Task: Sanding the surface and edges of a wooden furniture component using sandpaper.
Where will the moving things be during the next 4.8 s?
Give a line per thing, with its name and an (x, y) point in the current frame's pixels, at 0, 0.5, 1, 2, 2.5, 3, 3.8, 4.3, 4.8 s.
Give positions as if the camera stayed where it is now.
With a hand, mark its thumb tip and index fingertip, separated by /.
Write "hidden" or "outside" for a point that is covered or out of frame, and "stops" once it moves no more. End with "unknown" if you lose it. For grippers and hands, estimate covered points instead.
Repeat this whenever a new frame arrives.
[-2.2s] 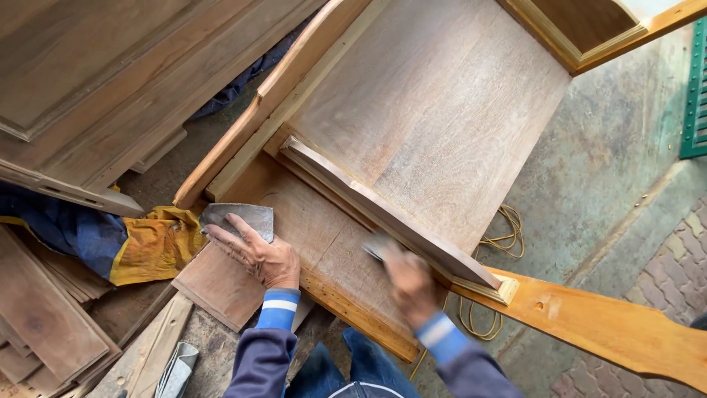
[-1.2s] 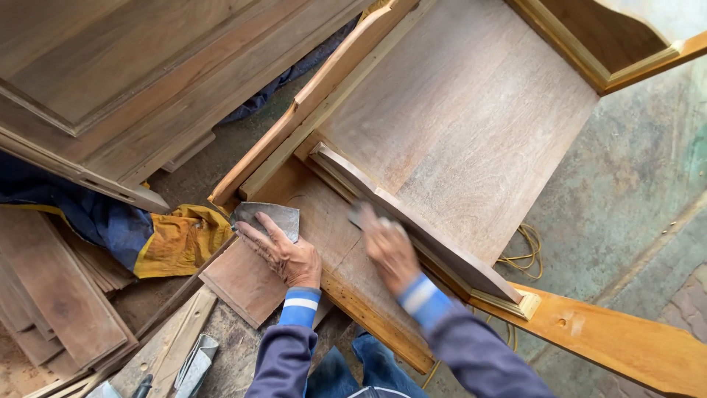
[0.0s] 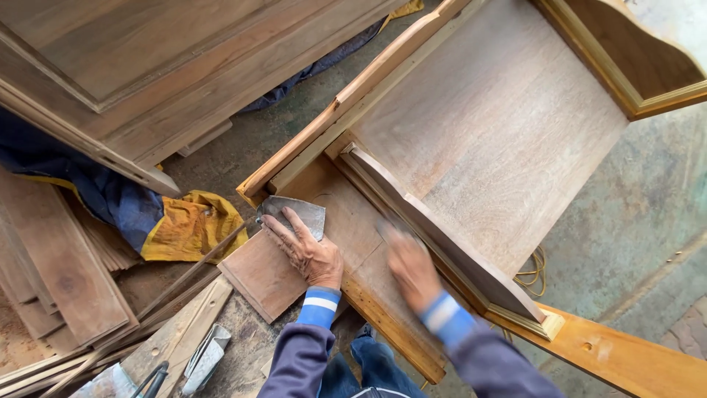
small gray sandpaper piece: (390, 230) (359, 189) (388, 245) (448, 298) (322, 182) (329, 177) (372, 263) (388, 272) (373, 263)
right hand: (406, 247)/(392, 230) (369, 218)/(365, 199) (401, 264)/(390, 244) (440, 328)/(443, 292) (331, 227)/(327, 196) (327, 220)/(321, 190) (382, 294)/(364, 266) (397, 304)/(379, 280) (387, 295)/(368, 271)

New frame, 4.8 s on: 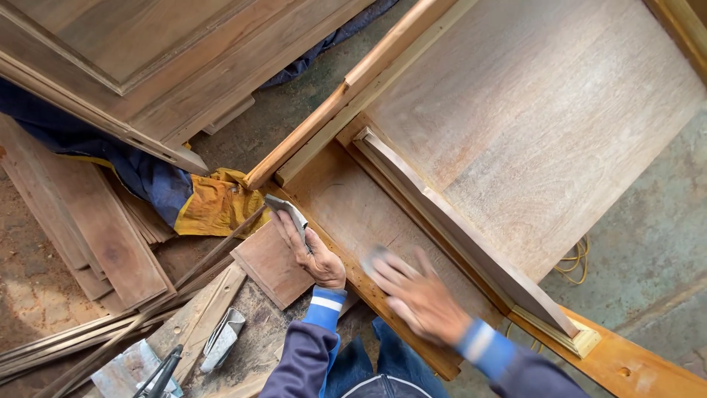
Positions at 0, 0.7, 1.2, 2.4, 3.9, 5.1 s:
small gray sandpaper piece: (377, 262) (435, 325) (413, 299) (355, 236) (325, 168) (373, 223)
right hand: (388, 298)/(371, 270) (435, 354)/(419, 322) (424, 337)/(407, 306) (374, 275)/(349, 243) (338, 198)/(324, 164) (377, 259)/(374, 229)

